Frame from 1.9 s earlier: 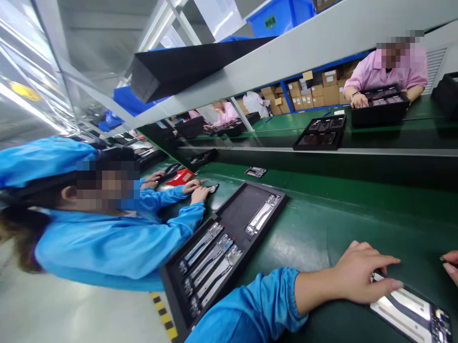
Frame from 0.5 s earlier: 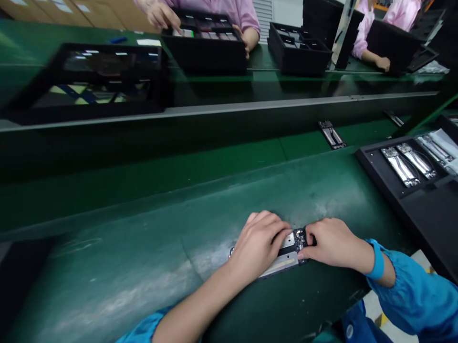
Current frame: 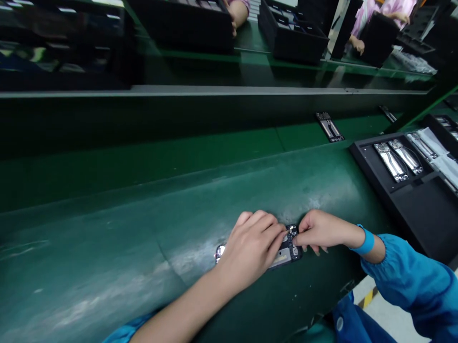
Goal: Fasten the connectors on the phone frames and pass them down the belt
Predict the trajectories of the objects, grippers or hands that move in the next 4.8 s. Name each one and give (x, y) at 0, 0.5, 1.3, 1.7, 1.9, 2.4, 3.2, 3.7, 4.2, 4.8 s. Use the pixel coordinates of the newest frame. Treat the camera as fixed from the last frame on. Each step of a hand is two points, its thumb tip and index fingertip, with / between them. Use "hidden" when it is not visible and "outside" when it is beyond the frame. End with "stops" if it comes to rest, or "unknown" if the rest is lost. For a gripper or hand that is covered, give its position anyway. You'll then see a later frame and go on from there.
left hand: (285, 230)/(284, 234) (285, 236)/(286, 241) (282, 234)/(284, 241) (281, 233)/(284, 241) (280, 230)/(284, 239) (283, 226)/(285, 232) (283, 263)/(289, 236) stops
right hand: (298, 244)/(305, 251) (295, 239)/(303, 250) (295, 232)/(301, 242) (295, 234)/(301, 243) (294, 234)/(301, 242) (295, 235)/(301, 243) (290, 255)/(295, 255) (296, 221)/(302, 232) (295, 222)/(303, 233) (296, 226)/(302, 236)

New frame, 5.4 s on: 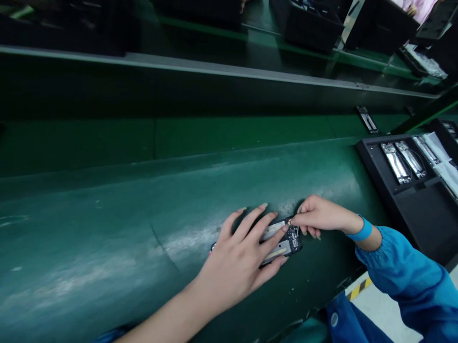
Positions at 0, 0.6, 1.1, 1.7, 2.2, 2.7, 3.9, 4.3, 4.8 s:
black and silver phone frame: (258, 244) (254, 253) (255, 252) (254, 254) (256, 255) (259, 254) (280, 248) (287, 245) (271, 157)
left hand: (284, 254)/(284, 231) (234, 231)/(237, 233) (237, 234)/(238, 242) (240, 234)/(240, 240) (245, 233)/(245, 239) (243, 233)/(242, 241) (283, 215)/(287, 213) (283, 216)/(292, 212) (181, 145)/(174, 132)
right hand: (293, 222)/(305, 232) (293, 226)/(299, 238) (292, 227)/(298, 238) (292, 226)/(298, 238) (293, 226)/(298, 236) (293, 225)/(298, 236) (290, 212)/(298, 223) (291, 209)/(301, 222) (288, 158)/(295, 168)

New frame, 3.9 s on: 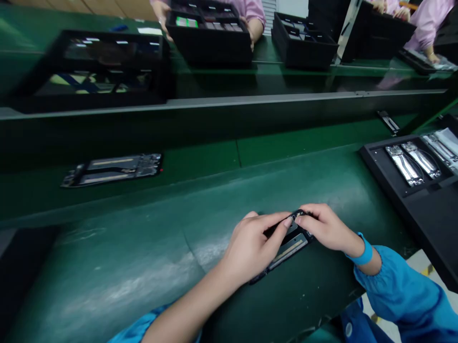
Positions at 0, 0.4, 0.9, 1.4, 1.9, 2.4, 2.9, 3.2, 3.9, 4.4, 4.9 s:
black and silver phone frame: (281, 248) (288, 244) (273, 170) (300, 135) stops
black and silver phone frame: (113, 170) (113, 170) (113, 170) (148, 161) (255, 214) (279, 249) (267, 282) (264, 278) (263, 267) stops
left hand: (289, 221)/(294, 220) (289, 222)/(299, 219) (204, 167)/(199, 156) (107, 149)/(106, 154) (233, 259)/(231, 242) (294, 234)/(285, 209) (294, 250)/(284, 243) (282, 243)/(279, 248) (286, 248)/(283, 256) stops
right hand: (295, 218)/(305, 229) (296, 216)/(306, 227) (292, 168)/(300, 177) (296, 150)/(297, 157) (297, 166)/(302, 176) unknown

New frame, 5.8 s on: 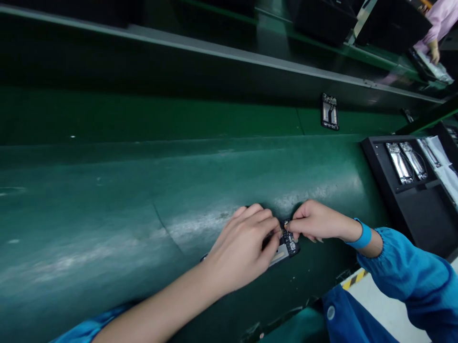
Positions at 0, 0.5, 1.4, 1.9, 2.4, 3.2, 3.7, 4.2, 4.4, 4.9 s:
black and silver phone frame: (254, 253) (256, 258) (252, 253) (252, 252) (253, 253) (244, 246) (268, 216) (261, 217) (263, 217) (272, 216)
left hand: (277, 232)/(276, 243) (277, 226)/(275, 237) (280, 223)/(278, 228) (283, 267)/(288, 234) (282, 266)/(287, 233) (287, 266)/(287, 232) (273, 270)/(290, 250) (266, 250)/(282, 221) (254, 228)/(262, 189) (260, 236)/(259, 200)
right hand: (289, 230)/(295, 242) (289, 232)/(296, 243) (289, 233)/(304, 239) (293, 259)/(289, 262) (292, 222)/(297, 235) (297, 227)/(306, 249) (322, 216)/(310, 215) (291, 234)/(315, 243) (296, 228)/(317, 237) (308, 210)/(314, 225)

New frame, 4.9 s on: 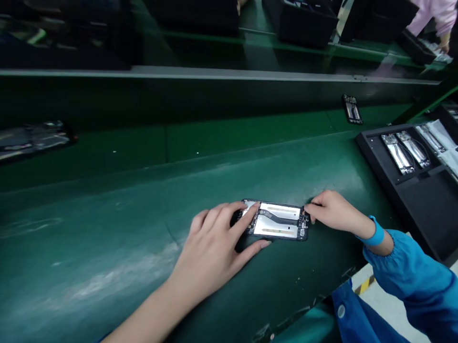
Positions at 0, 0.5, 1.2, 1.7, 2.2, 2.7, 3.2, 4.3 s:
black and silver phone frame: (273, 220) (276, 231) (279, 238) (279, 238) (278, 239) (278, 239) (277, 240) (280, 232)
left hand: (262, 240)/(259, 206) (267, 250)/(258, 215) (251, 222)/(255, 222) (261, 218)/(262, 225) (263, 219)/(262, 225) (266, 219)/(268, 224) (292, 207)/(293, 218) (297, 212)/(295, 219)
right hand: (309, 210)/(316, 224) (306, 213)/(310, 227) (305, 215)/(310, 229) (306, 216)/(310, 230) (306, 216)/(310, 230) (306, 215)/(309, 230) (307, 215)/(308, 228) (305, 208)/(306, 220)

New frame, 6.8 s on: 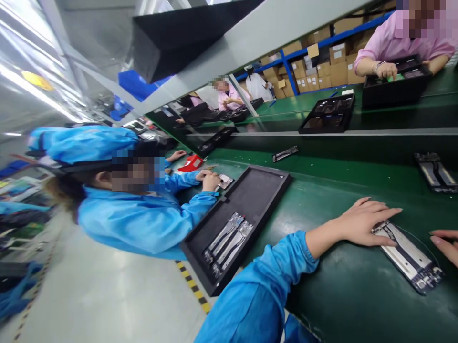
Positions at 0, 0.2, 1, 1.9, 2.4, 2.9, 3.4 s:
black and silver phone frame: (405, 254) (404, 251) (447, 267) (423, 250) (422, 253) (419, 250) (432, 243)
left hand: (395, 245)/(402, 211) (395, 259)/(393, 229) (422, 274)/(415, 279) (422, 282)/(414, 289) (419, 273)/(417, 283) (424, 271)/(421, 277) (421, 317)/(434, 288)

